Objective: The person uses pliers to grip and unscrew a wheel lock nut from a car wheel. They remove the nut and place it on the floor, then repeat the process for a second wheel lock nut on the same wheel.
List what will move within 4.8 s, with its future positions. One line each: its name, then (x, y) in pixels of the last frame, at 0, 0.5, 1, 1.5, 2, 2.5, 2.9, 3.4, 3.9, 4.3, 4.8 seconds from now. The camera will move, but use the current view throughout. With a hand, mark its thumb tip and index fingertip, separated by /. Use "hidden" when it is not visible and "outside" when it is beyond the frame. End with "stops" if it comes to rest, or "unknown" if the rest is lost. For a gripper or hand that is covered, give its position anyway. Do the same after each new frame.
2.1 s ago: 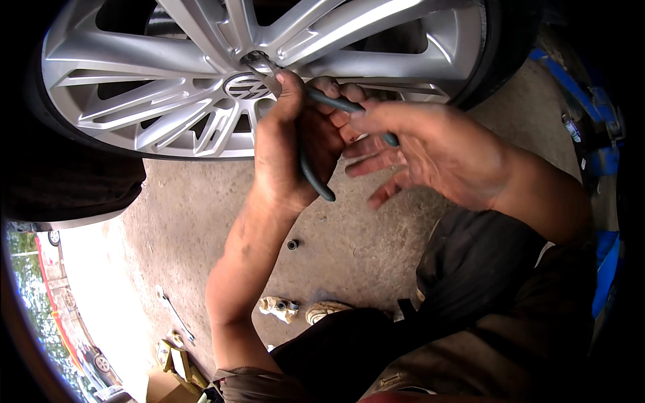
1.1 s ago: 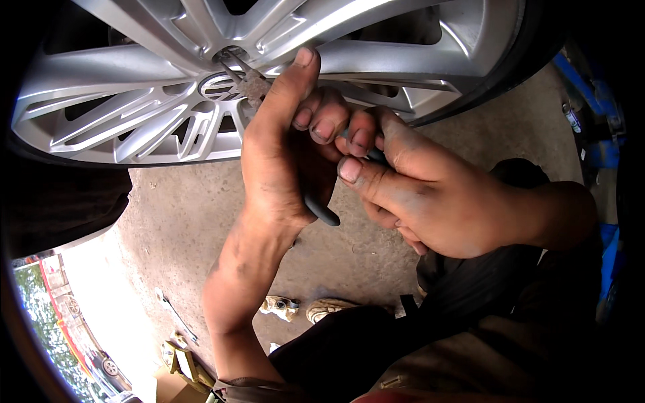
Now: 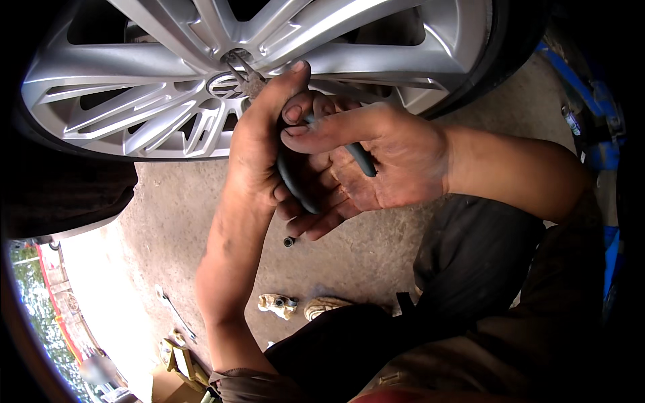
long-nose pliers with dark green handles: (260, 93) (257, 91) (259, 93) (256, 93) (246, 99) (289, 144) (253, 92) (257, 82) (263, 78) (262, 79) (259, 72)
left hand: (289, 60)/(288, 117) (298, 62)/(308, 115) (289, 66)/(302, 116) (284, 55)/(291, 114) (255, 61)/(278, 126) (317, 121)/(345, 165) (256, 75)/(305, 105) (267, 63)/(310, 82) (270, 44)/(316, 72) (310, 59)/(325, 101) (312, 54)/(332, 85)
right hand: (296, 132)/(275, 184) (271, 149)/(290, 186) (271, 149)/(295, 190) (288, 156)/(301, 191) (275, 168)/(290, 198) (332, 219)/(320, 247) (307, 179)/(273, 206) (318, 131)/(279, 172) (314, 96)/(268, 149) (314, 104)/(271, 156) (328, 90)/(301, 130)

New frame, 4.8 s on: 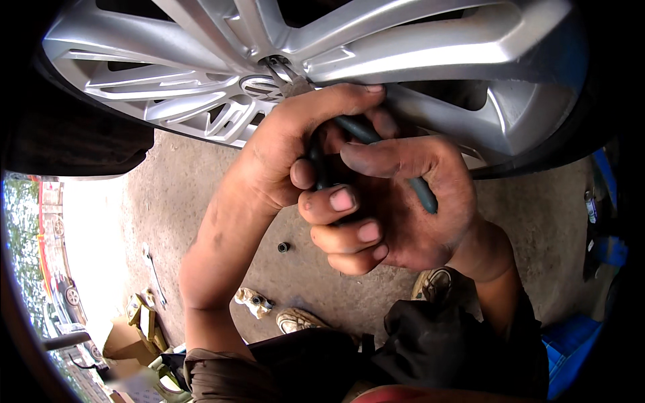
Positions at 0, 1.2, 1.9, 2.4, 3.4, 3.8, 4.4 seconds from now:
long-nose pliers with dark green handles: (298, 92) (305, 86) (304, 90) (299, 101) (309, 152) (301, 185) (294, 114)
left hand: (362, 86)/(373, 125) (284, 77)/(325, 125) (297, 92)/(314, 133) (293, 113)/(307, 136) (273, 121)/(283, 122) (231, 122)/(252, 117) (257, 134)/(284, 127)
right hand: (367, 138)/(324, 180) (368, 113)/(284, 142) (364, 155)/(324, 170) (327, 163)/(305, 184) (349, 237)/(310, 221) (337, 263)/(295, 230) (346, 172)/(273, 172)

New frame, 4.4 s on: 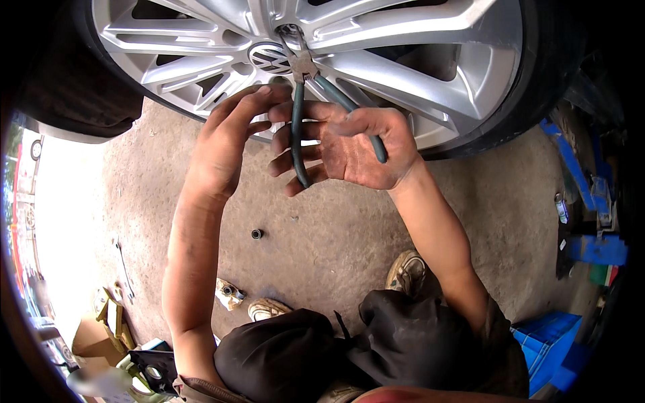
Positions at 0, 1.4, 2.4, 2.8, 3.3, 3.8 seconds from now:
long-nose pliers with dark green handles: (303, 69) (307, 67) (302, 68) (300, 69) (297, 76) (294, 78)
left hand: (261, 91)/(281, 94) (293, 58)/(335, 91) (288, 60)/(326, 102) (286, 64)/(327, 99) (287, 71)/(321, 100) (286, 80)/(304, 95)
right hand: (343, 119)/(275, 121) (341, 115)/(285, 115) (324, 126)/(288, 126) (325, 134)/(270, 120) (308, 135)/(276, 115) (304, 138)/(275, 119)

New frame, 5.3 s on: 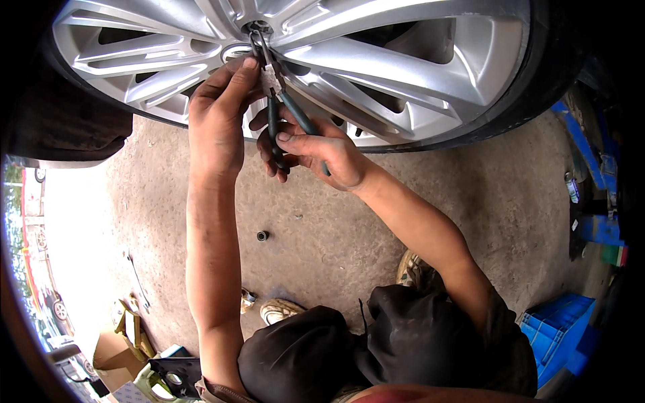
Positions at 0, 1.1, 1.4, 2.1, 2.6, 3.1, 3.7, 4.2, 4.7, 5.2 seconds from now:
left hand: (250, 64)/(263, 66) (249, 66)/(262, 64) (250, 65)/(266, 64) (248, 57)/(261, 59) (247, 52)/(261, 60) (249, 52)/(261, 58) (248, 53)/(260, 55) (251, 51)/(263, 55) (256, 56)/(286, 83) (320, 73)/(313, 100)
right hand: (285, 138)/(258, 127) (282, 140)/(267, 140) (286, 149)/(268, 142) (288, 139)/(261, 130) (288, 138)/(260, 139) (292, 139)/(267, 143) (303, 152)/(264, 143) (316, 138)/(278, 137) (306, 93)/(284, 140) (280, 146)/(278, 149)

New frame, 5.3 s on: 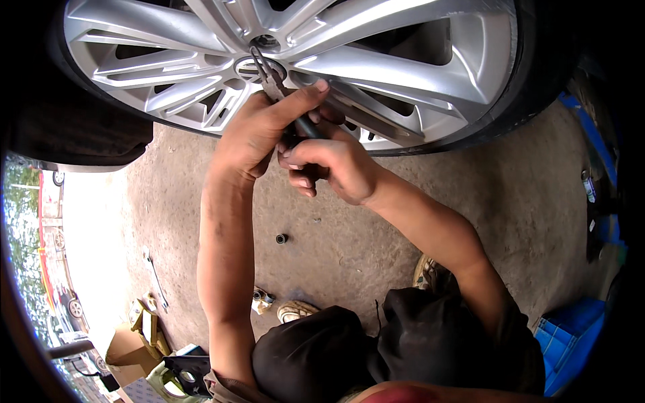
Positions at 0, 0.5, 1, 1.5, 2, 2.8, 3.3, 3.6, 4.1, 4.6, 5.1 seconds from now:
long-nose pliers with dark green handles: (277, 89) (283, 84) (282, 75) (284, 74) (279, 83) (291, 102) (285, 76) (284, 76) (284, 80) (284, 86) (282, 80)
left hand: (321, 83)/(319, 108) (314, 81)/(311, 102) (318, 64)/(317, 100) (321, 66)/(323, 94) (309, 82)/(320, 105) (324, 101)/(324, 126) (318, 72)/(318, 104) (321, 71)/(317, 106) (318, 76)/(317, 106) (316, 78)/(320, 111) (313, 69)/(316, 99)
right hand: (292, 155)/(290, 155) (312, 136)/(269, 139) (316, 103)/(281, 133) (312, 102)/(308, 142) (295, 130)/(291, 153) (322, 152)/(293, 179) (318, 102)/(284, 154) (321, 98)/(295, 149) (307, 121)/(297, 151) (313, 135)/(287, 164) (310, 113)/(284, 153)

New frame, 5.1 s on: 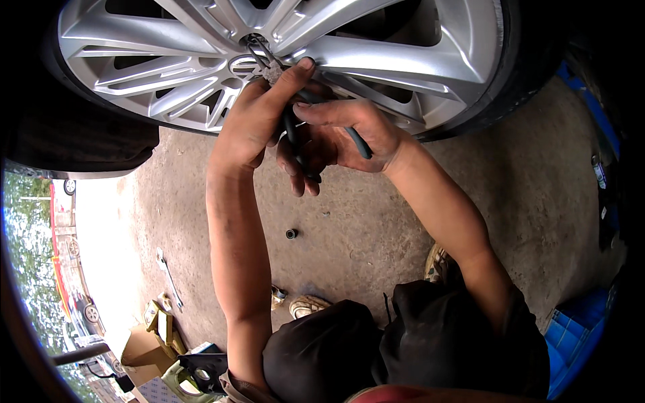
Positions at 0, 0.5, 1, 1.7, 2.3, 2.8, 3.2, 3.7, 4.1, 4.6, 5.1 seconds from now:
long-nose pliers with dark green handles: (274, 75) (274, 77) (272, 77) (276, 78) (276, 77) (277, 76) (275, 76) (276, 75) (278, 82) (304, 105) (304, 122)
left hand: (303, 61)/(312, 91) (305, 65)/(312, 94) (303, 63)/(315, 91) (305, 64)/(315, 91) (306, 65)/(313, 93) (314, 66)/(319, 95) (306, 64)/(315, 95) (307, 64)/(316, 94) (308, 72)/(317, 97) (273, 74)/(289, 87) (268, 81)/(282, 80)
right hand: (302, 104)/(281, 147) (299, 110)/(283, 141) (298, 109)/(285, 138) (302, 108)/(288, 142) (300, 112)/(283, 126) (302, 110)/(287, 128) (300, 118)/(291, 138) (301, 121)/(300, 142) (305, 142)/(305, 154) (335, 166)/(319, 170) (338, 178)/(322, 180)

